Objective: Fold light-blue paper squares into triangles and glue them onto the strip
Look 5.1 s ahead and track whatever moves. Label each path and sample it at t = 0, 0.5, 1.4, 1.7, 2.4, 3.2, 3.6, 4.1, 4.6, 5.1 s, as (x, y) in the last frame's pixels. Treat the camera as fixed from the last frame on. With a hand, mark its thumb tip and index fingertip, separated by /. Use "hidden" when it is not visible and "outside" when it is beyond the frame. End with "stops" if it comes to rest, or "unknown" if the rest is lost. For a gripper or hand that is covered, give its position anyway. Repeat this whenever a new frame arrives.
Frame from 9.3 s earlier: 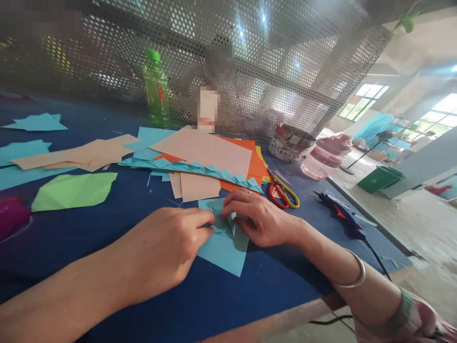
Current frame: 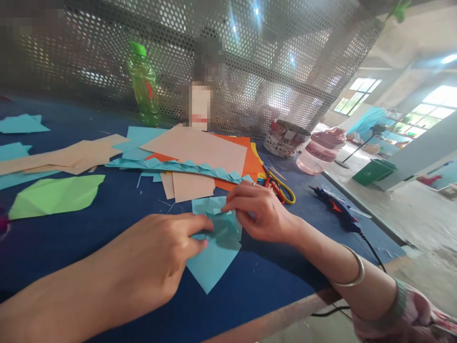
folded light-blue paper piece: (224, 229) (221, 224) (214, 207) (213, 216) (213, 220) (207, 215) stops
left hand: (183, 245)/(207, 256) (192, 215)/(211, 211) (197, 213)/(202, 216) (199, 225)/(203, 231) (203, 226)/(195, 239) (197, 222)/(190, 230) (206, 225)/(200, 221) (199, 218)/(200, 222) (201, 216)/(202, 223) (198, 218)/(198, 227)
right hand: (239, 210)/(226, 217) (223, 228)/(229, 211) (224, 212)/(223, 216) (229, 215)/(223, 223) (220, 230)/(223, 231) (215, 225)/(216, 214) (215, 225)/(217, 217) (219, 224)/(216, 214) (216, 223)/(216, 222) (216, 223)/(217, 224)

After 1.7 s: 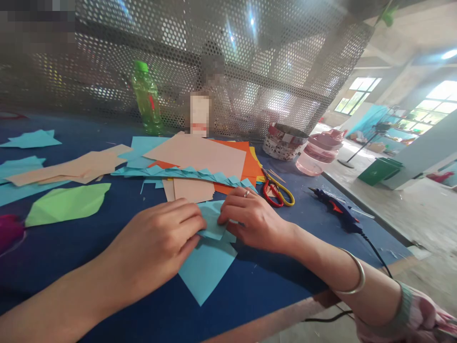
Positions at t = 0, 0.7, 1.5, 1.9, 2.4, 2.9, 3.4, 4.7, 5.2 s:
left hand: (198, 228)/(203, 234) (203, 229)/(196, 243) (197, 226)/(191, 233) (206, 228)/(201, 225) (199, 222)/(200, 226) (201, 220)/(202, 227) (199, 222)/(199, 231) (202, 225)/(196, 237) (196, 219)/(187, 231)
right hand: (228, 218)/(223, 226) (219, 233)/(223, 234) (215, 228)/(217, 218) (216, 229)/(217, 220) (218, 227)/(216, 217) (216, 226)/(216, 226) (216, 226)/(217, 227) (215, 235)/(232, 238) (219, 223)/(215, 223)

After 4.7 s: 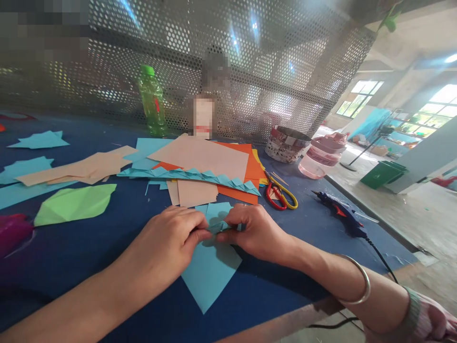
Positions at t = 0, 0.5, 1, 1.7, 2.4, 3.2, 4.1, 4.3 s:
folded light-blue paper piece: (217, 227) (213, 218) (213, 215) (211, 216) (211, 218) (209, 218) (212, 224) (212, 228)
left hand: (206, 227)/(200, 239) (200, 221)/(191, 232) (208, 222)/(202, 232) (213, 225)/(210, 227) (214, 228)/(210, 231) (215, 229)/(210, 239) (215, 235)/(202, 250) (215, 236)/(207, 254)
right hand: (219, 236)/(236, 241) (222, 225)/(218, 225) (218, 225)/(216, 212) (221, 224)/(223, 213) (223, 223)/(220, 217) (222, 224)/(219, 224) (217, 232)/(216, 228) (215, 233)/(212, 229)

